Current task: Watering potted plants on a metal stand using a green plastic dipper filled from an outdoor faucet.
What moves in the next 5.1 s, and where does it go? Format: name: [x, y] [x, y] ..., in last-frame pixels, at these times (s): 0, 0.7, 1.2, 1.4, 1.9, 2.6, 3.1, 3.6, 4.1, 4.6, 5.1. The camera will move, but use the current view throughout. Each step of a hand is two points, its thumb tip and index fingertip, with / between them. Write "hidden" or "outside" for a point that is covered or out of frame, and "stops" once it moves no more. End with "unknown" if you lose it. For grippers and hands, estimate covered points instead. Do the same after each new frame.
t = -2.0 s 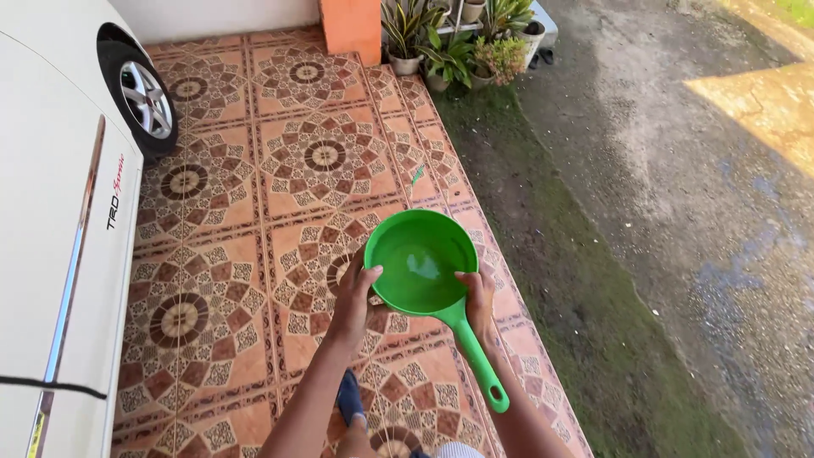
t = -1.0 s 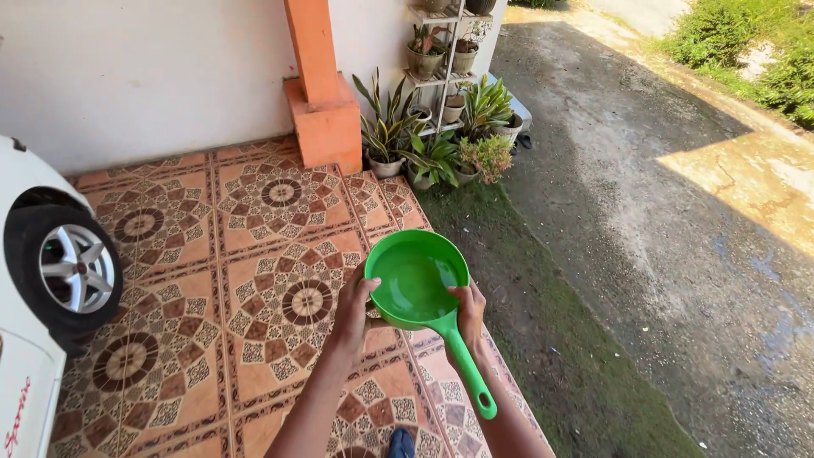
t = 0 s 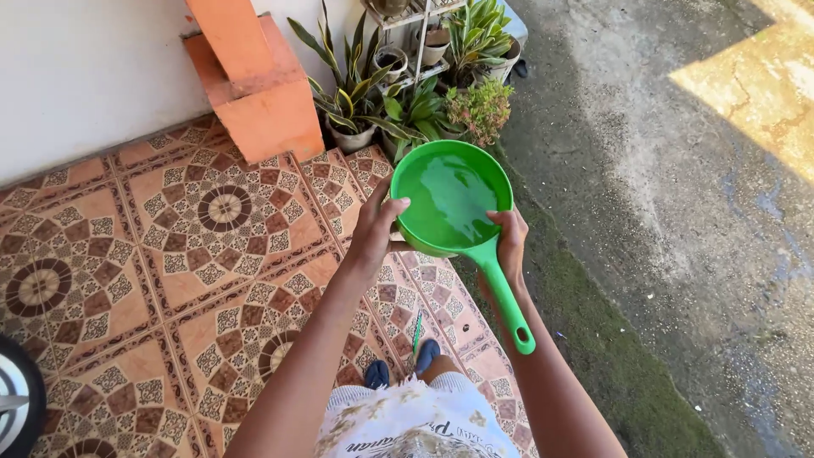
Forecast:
green plastic dipper: [453, 206] [441, 81] [455, 22] [457, 2] [472, 8] [481, 23] [477, 62] [462, 76] [456, 80] [453, 83] [451, 87]
left hand: [403, 200]/[399, 169] [414, 70]/[410, 56] [427, 3]/[430, 3] outside outside outside [462, 50]/[458, 38] [454, 73]/[447, 64] [449, 77]/[441, 71] stops
right hand: [494, 214]/[485, 201] [470, 92]/[467, 76] [475, 36]/[474, 30] [476, 17]/[476, 11] [486, 20]/[484, 15] [504, 44]/[500, 46] [496, 74]/[492, 76] [474, 79]/[473, 80] [466, 81]/[466, 83] [463, 86]/[461, 91] [462, 96]/[456, 98]

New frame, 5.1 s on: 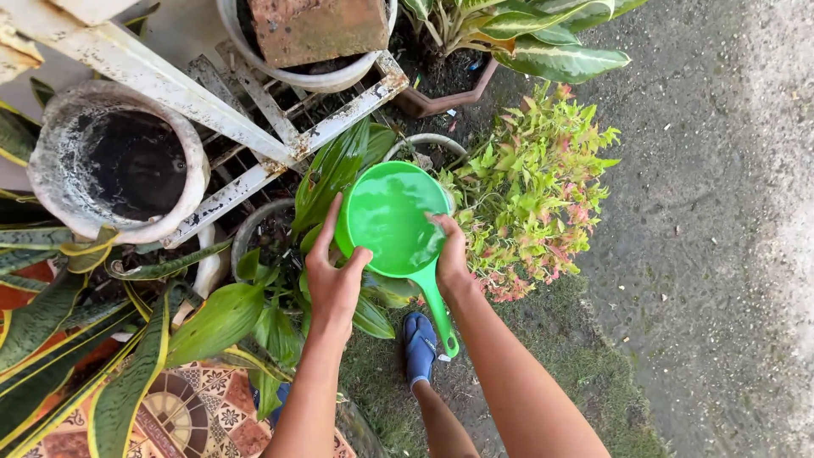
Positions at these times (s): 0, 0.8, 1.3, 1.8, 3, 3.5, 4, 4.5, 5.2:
green plastic dipper: [396, 225] [388, 218] [386, 217] [388, 218] [375, 209] [371, 207] [372, 208] [384, 205] [382, 187]
left hand: [366, 251]/[340, 194] [366, 243]/[337, 187] [371, 234]/[332, 183] [369, 236]/[335, 182] [359, 231]/[323, 175] [359, 226]/[318, 170] [364, 224]/[329, 161] [388, 221]/[353, 152] [397, 200]/[355, 133]
right hand: [440, 218]/[424, 215] [426, 212]/[413, 214] [425, 213]/[409, 218] [426, 213]/[413, 216] [411, 202]/[389, 207] [415, 196]/[390, 202] [428, 179]/[401, 182] [439, 183]/[418, 176] [429, 177]/[402, 169]

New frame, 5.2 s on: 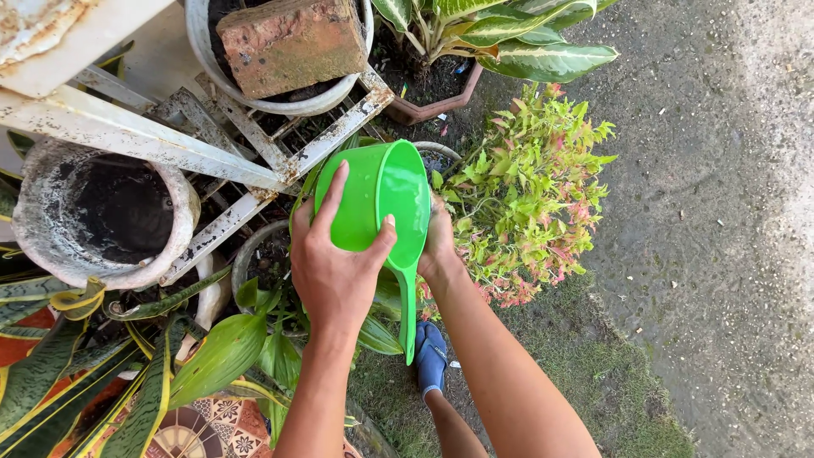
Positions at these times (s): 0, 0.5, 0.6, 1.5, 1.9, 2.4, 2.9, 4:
green plastic dipper: [375, 210] [372, 206] [373, 207] [375, 213] [375, 209] [374, 208] [372, 209] [407, 196]
left hand: [390, 226]/[340, 163] [395, 216]/[337, 161] [396, 216]/[338, 162] [403, 238]/[345, 177] [407, 234]/[345, 175] [410, 234]/[348, 175] [411, 236]/[350, 176] [432, 261]/[412, 173]
right hand: [423, 192]/[395, 186] [431, 192]/[398, 190] [430, 191]/[396, 189] [429, 199]/[397, 195] [426, 196]/[395, 194] [424, 196]/[397, 191] [421, 195]/[389, 192] [430, 179]/[387, 171]

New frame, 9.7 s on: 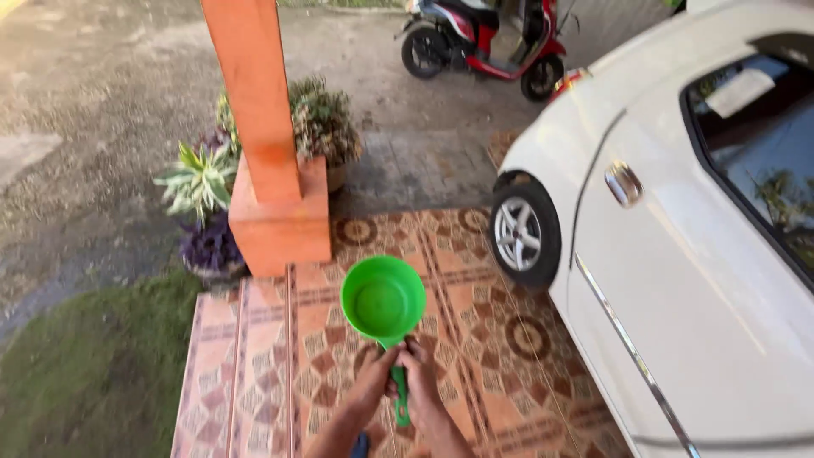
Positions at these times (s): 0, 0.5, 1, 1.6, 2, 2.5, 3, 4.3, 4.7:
green plastic dipper: [384, 304] [417, 165] [408, 89] [399, 29] [392, 10] outside outside outside outside
left hand: [397, 343]/[401, 348] [428, 194]/[427, 210] [418, 107]/[420, 117] [409, 42]/[407, 49] [403, 21]/[401, 29] outside outside outside outside
right hand: [398, 352]/[395, 354] [425, 196]/[421, 196] [418, 109]/[417, 109] [402, 45]/[402, 44] [397, 25]/[397, 25] outside outside outside unknown

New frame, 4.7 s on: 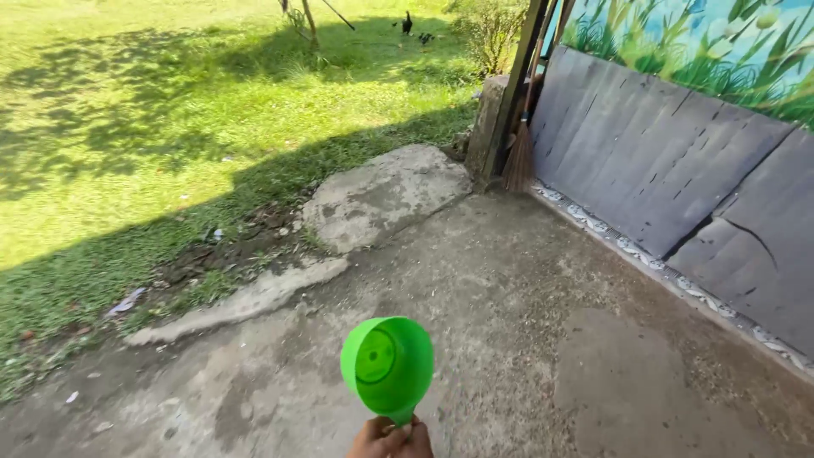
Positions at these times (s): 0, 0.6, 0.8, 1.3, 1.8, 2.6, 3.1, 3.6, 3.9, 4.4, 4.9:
green plastic dipper: [388, 369] [452, 240] [460, 192] [481, 121] [492, 95] [471, 96] [464, 109] stops
left hand: [407, 429]/[400, 414] [432, 240]/[414, 241] [448, 188]/[431, 186] [472, 119]/[463, 122] [481, 96]/[476, 100] [471, 96]/[457, 98] [465, 108]/[451, 112] stops

